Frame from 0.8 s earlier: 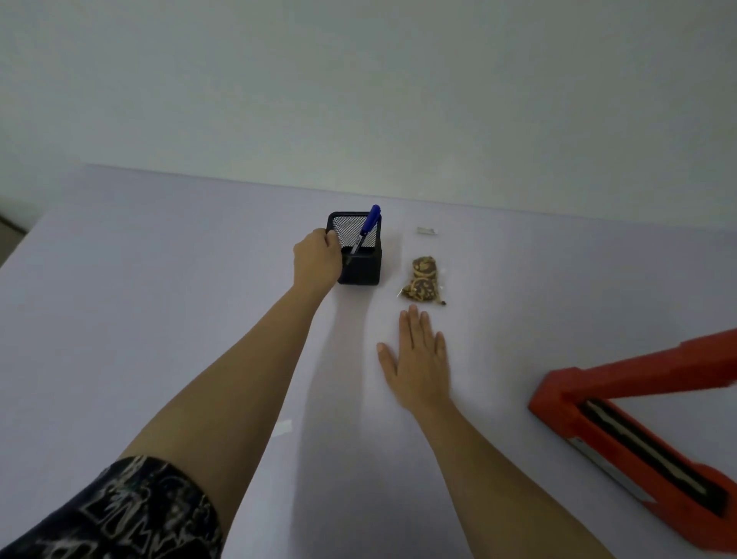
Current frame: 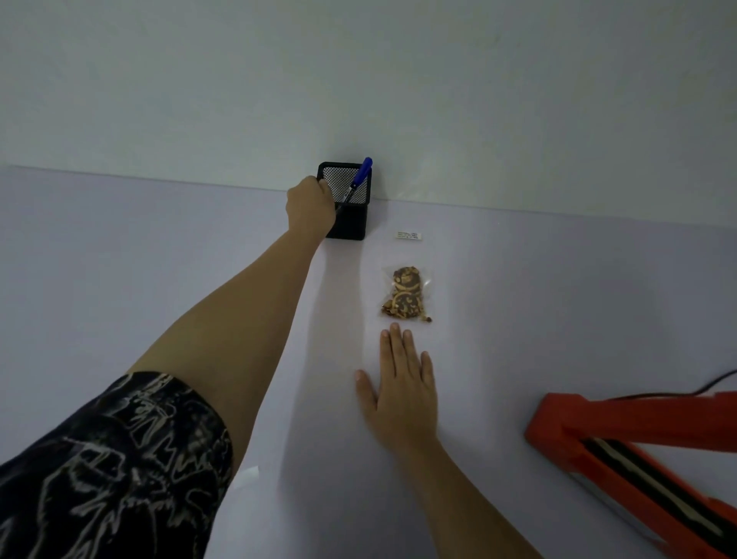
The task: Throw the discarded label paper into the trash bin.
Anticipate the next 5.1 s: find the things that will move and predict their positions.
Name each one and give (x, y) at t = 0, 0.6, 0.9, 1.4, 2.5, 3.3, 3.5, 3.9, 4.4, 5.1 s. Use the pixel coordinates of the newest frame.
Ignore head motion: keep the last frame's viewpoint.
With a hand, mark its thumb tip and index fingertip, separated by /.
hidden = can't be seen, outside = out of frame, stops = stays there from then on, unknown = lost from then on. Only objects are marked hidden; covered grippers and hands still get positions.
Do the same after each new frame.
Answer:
small white label paper strip: (246, 475) (246, 475) (246, 475) (246, 475) (224, 556) outside outside outside outside hidden
left hand: (316, 177)/(324, 200) (327, 166)/(317, 184) (307, 272)/(293, 257) (228, 488)/(223, 459) outside outside outside outside outside outside
right hand: (363, 369)/(390, 331) (363, 369)/(390, 330) (362, 372)/(389, 333) (302, 505)/(339, 440) (293, 509)/(327, 452) outside outside outside outside outside/(209, 552)

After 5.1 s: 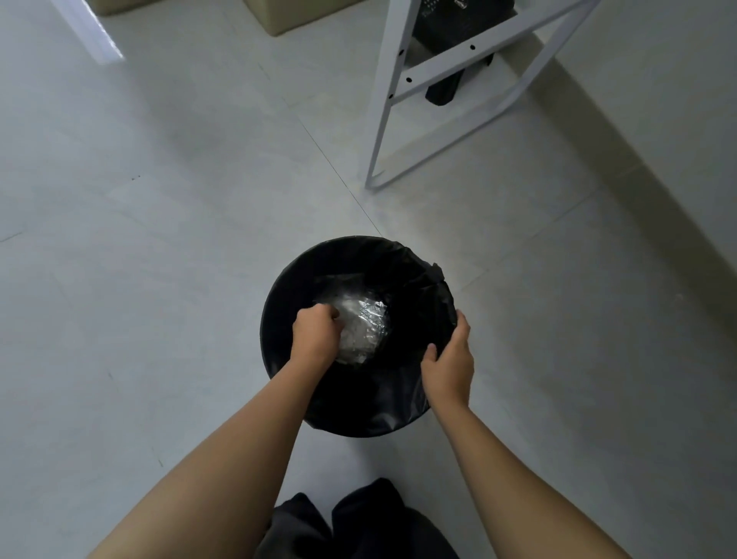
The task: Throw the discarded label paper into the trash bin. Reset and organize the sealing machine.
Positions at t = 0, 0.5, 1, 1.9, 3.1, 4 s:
left hand: (334, 319)/(334, 328) (323, 306)/(358, 335) unknown
right hand: (432, 344)/(461, 308) (525, 335)/(578, 237) unknown

